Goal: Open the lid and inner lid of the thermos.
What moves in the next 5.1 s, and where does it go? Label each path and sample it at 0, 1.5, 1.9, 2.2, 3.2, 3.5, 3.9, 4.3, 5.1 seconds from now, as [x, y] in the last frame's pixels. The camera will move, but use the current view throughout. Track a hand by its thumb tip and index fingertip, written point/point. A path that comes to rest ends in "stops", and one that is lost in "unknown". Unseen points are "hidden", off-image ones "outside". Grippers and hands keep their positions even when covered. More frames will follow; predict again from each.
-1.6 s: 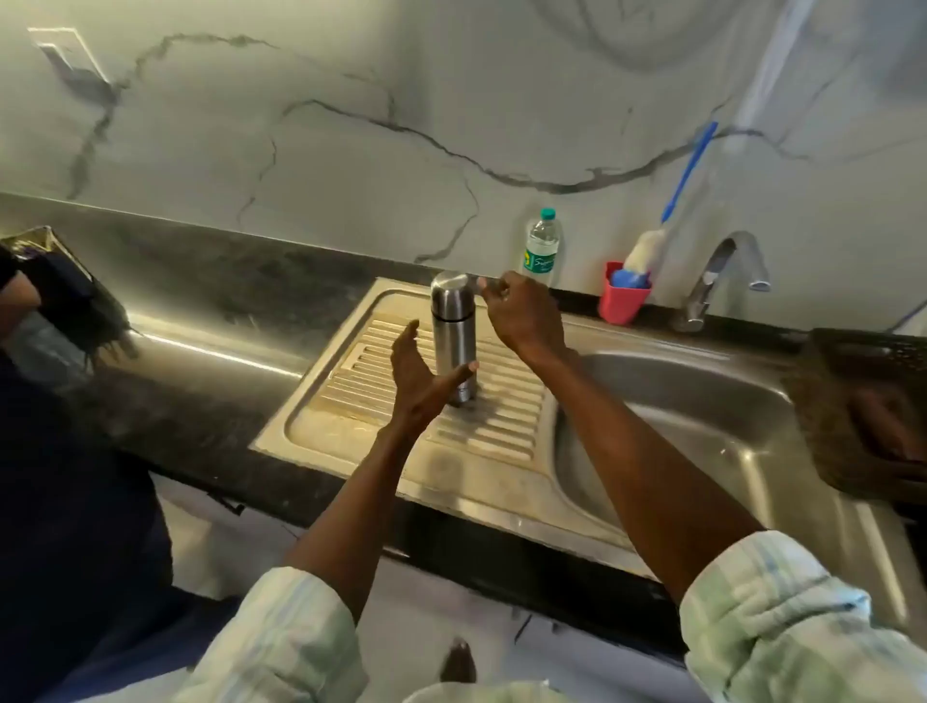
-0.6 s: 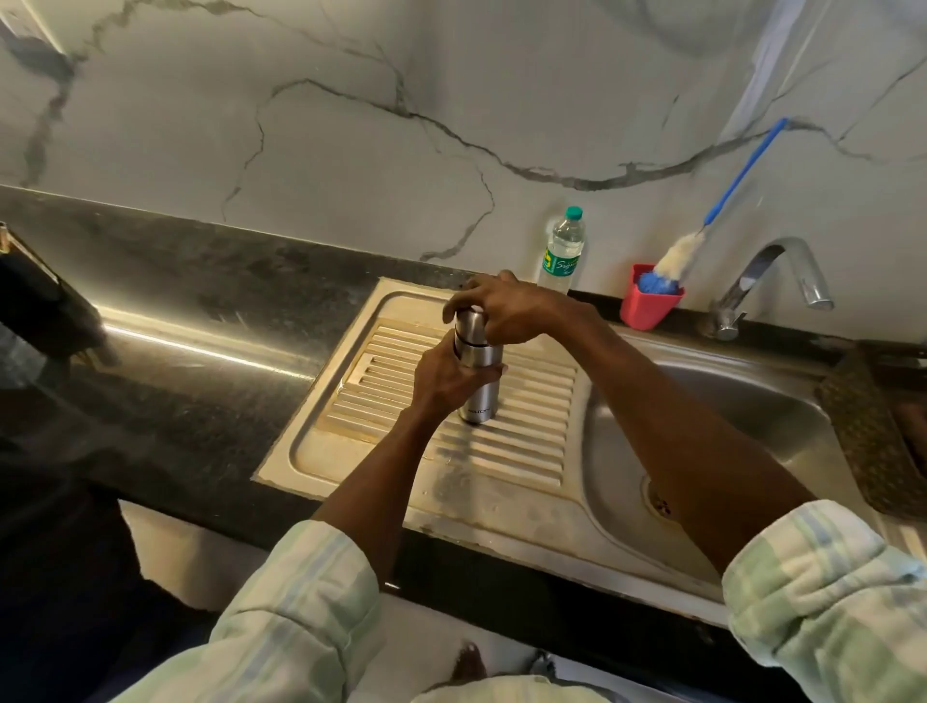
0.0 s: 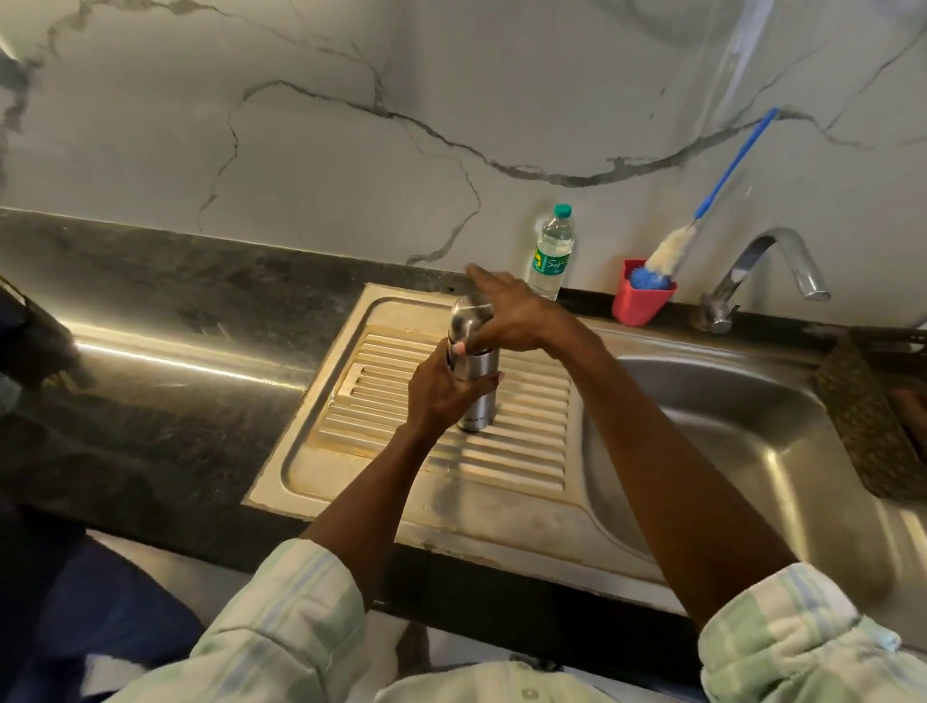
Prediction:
steel thermos outer lid: [471, 325] [462, 322] [464, 330] [466, 319] [469, 322] [486, 287] [504, 441] [485, 471] [488, 474]
right hand: [460, 342]/[466, 270] [441, 348]/[440, 292] [458, 349]/[439, 290] [441, 330]/[480, 287] [464, 350]/[467, 289] [480, 307]/[494, 247] [481, 456]/[499, 416] [474, 489]/[484, 447] [441, 301]/[501, 292]

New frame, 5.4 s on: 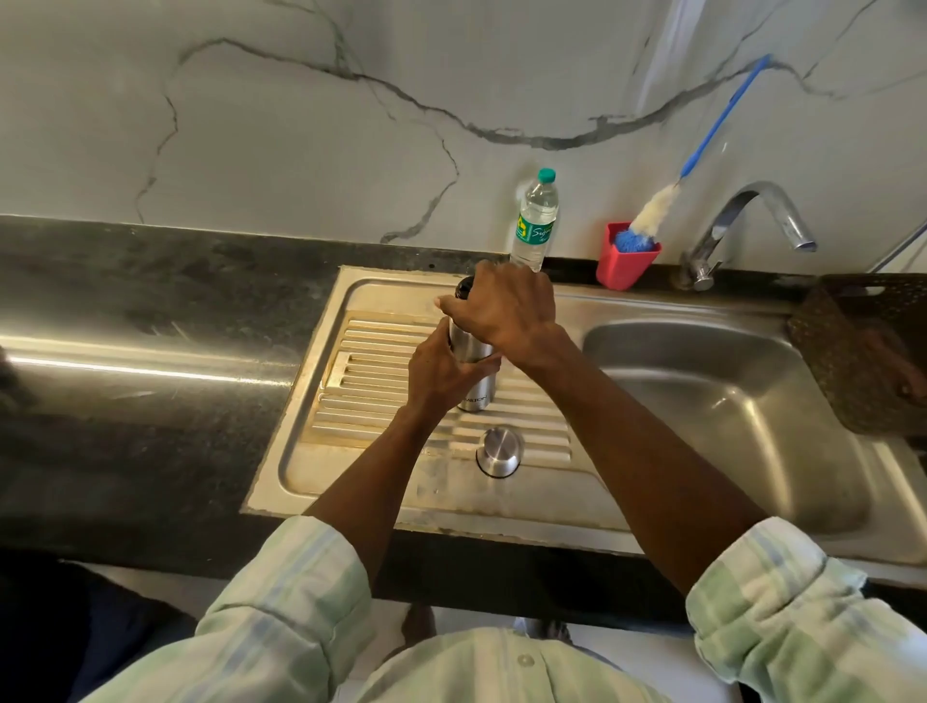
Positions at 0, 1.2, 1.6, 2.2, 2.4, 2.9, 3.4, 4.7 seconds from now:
black thermos inner lid: [468, 291] [469, 291] [468, 303] [466, 301] [468, 296] [472, 303] [471, 303] [489, 269]
right hand: [436, 289]/[483, 285] [449, 314]/[444, 263] [473, 314]/[444, 299] [468, 313]/[444, 297] [450, 327]/[439, 277] [470, 314]/[440, 295] [457, 321]/[435, 292] [468, 297]/[476, 234]

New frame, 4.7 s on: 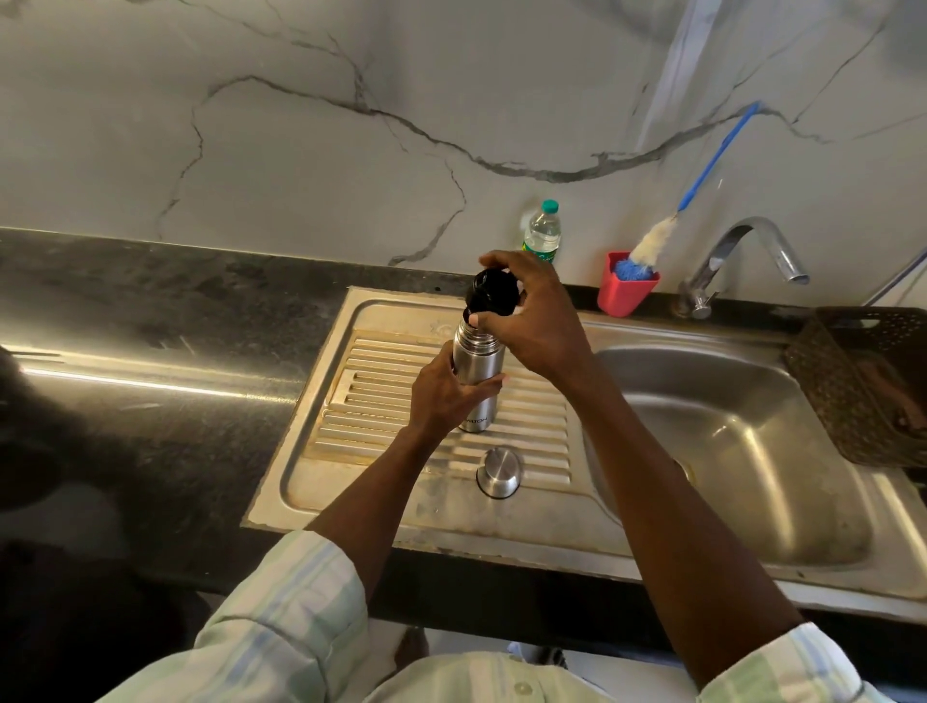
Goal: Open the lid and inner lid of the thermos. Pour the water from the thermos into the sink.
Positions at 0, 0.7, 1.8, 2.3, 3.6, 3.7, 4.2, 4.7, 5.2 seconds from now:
stainless steel thermos body: [477, 377] [477, 370] [478, 371] [500, 361] [653, 454] [648, 454] [639, 447] [639, 438] [640, 431]
black thermos inner lid: [494, 293] [447, 464] [446, 479] stops
left hand: [503, 376]/[471, 343] [430, 394]/[435, 380] [502, 407]/[470, 346] [528, 379]/[494, 342] [688, 479]/[675, 434] [680, 479]/[674, 435] [660, 469]/[670, 431] [658, 465]/[672, 425] [654, 460]/[676, 420]
right hand: [473, 319]/[482, 259] [441, 488]/[437, 441] [544, 398]/[529, 383] [582, 392]/[567, 378] [782, 458]/[764, 447] stops

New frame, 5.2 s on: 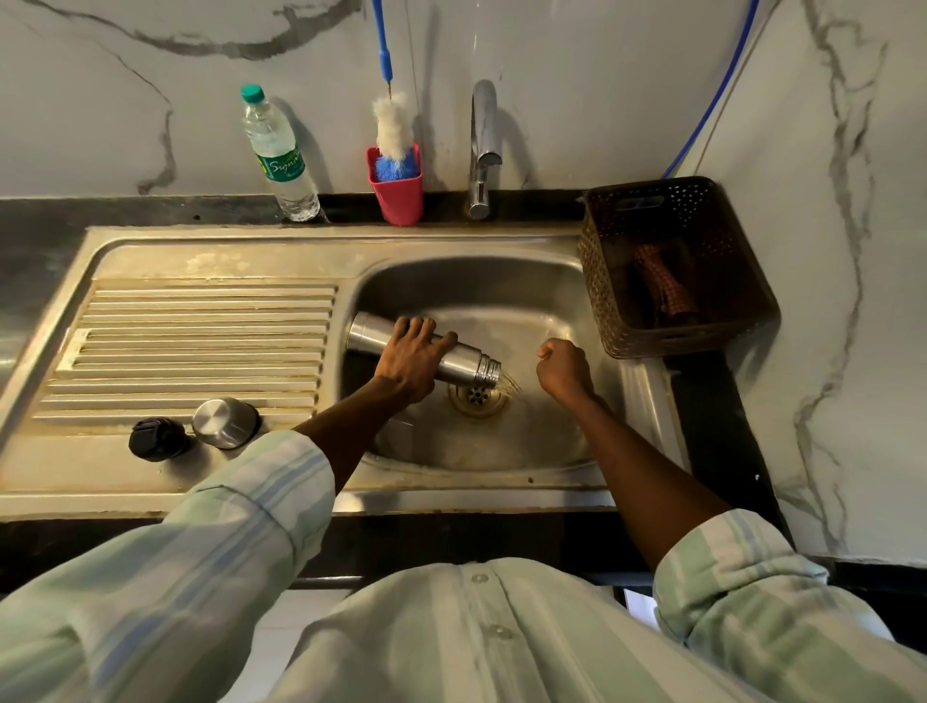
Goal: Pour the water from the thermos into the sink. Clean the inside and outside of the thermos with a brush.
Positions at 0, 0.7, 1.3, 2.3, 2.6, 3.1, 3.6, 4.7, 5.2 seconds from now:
stainless steel thermos body: [424, 351] [419, 335] [424, 319] [359, 285] [226, 275] [112, 270] [84, 264] stops
left hand: [426, 381]/[451, 335] [432, 360]/[451, 332] [432, 357]/[450, 323] [378, 312]/[353, 255] [235, 257]/[213, 264] [91, 255]/[158, 299] [74, 257]/[143, 297] [329, 243]/[308, 226] [410, 206]/[369, 165]
right hand: [554, 366]/[541, 353] [547, 363]/[535, 352] [533, 359]/[521, 350] [464, 303]/[454, 292] [349, 304]/[339, 308] [217, 301]/[205, 298] [227, 308]/[217, 305] [414, 227]/[407, 224] [381, 145]/[413, 116]

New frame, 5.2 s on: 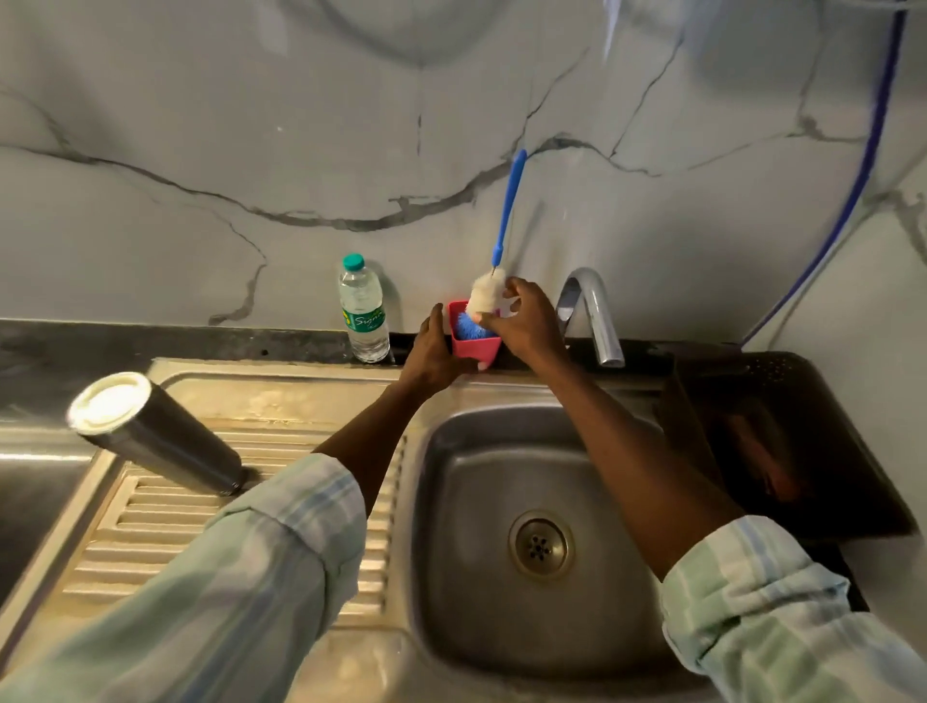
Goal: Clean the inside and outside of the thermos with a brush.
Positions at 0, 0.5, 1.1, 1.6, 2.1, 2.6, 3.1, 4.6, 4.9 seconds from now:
stainless steel thermos body: [162, 436] [162, 436] [162, 436] [162, 436] [162, 436] [179, 435] [183, 394] [391, 407] [400, 420]
blue and white bottle brush: [494, 270] [484, 251] [501, 274] [373, 577] [217, 701] [235, 671] [371, 683] [522, 651] [518, 653]
left hand: [493, 366]/[448, 318] [485, 350]/[456, 307] [432, 369]/[417, 338] [291, 480]/[304, 463] [195, 491]/[127, 445] [208, 457]/[184, 422] [151, 367]/[193, 381] [409, 397]/[395, 399] [418, 408]/[413, 415]
right hand: [474, 315]/[504, 285] [473, 292]/[492, 275] [486, 298]/[474, 281] [359, 499]/[362, 438] [227, 601]/[241, 554] [231, 552]/[238, 535] [321, 575]/[327, 535] [430, 565]/[481, 502] [431, 552]/[480, 507]

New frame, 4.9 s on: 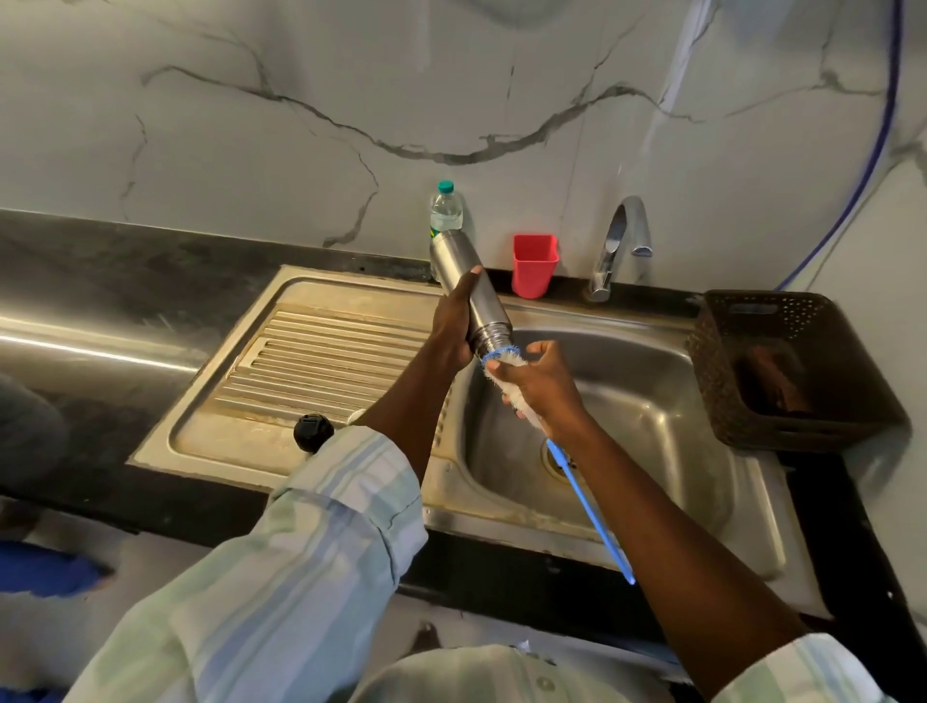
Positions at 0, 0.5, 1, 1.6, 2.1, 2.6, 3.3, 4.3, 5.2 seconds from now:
stainless steel thermos body: [471, 291] [439, 271] [455, 282] [481, 299] [499, 304] [508, 307] [514, 310] [525, 307] [525, 301]
blue and white bottle brush: [543, 432] [508, 385] [506, 401] [511, 372] [524, 381] [526, 386] [538, 381] [545, 372] [552, 375]
left hand: [487, 278]/[479, 296] [443, 248]/[442, 272] [460, 268]/[463, 289] [498, 279]/[489, 304] [503, 292]/[507, 313] [523, 301]/[517, 319] [543, 319]/[524, 323] [538, 304]/[530, 322] [565, 304]/[538, 310]
right hand: [487, 361]/[526, 350] [507, 377]/[515, 387] [486, 347]/[486, 371] [517, 374]/[512, 386] [520, 372]/[503, 393] [516, 385]/[504, 396] [537, 384]/[533, 392] [539, 378]/[530, 391] [539, 375]/[549, 382]

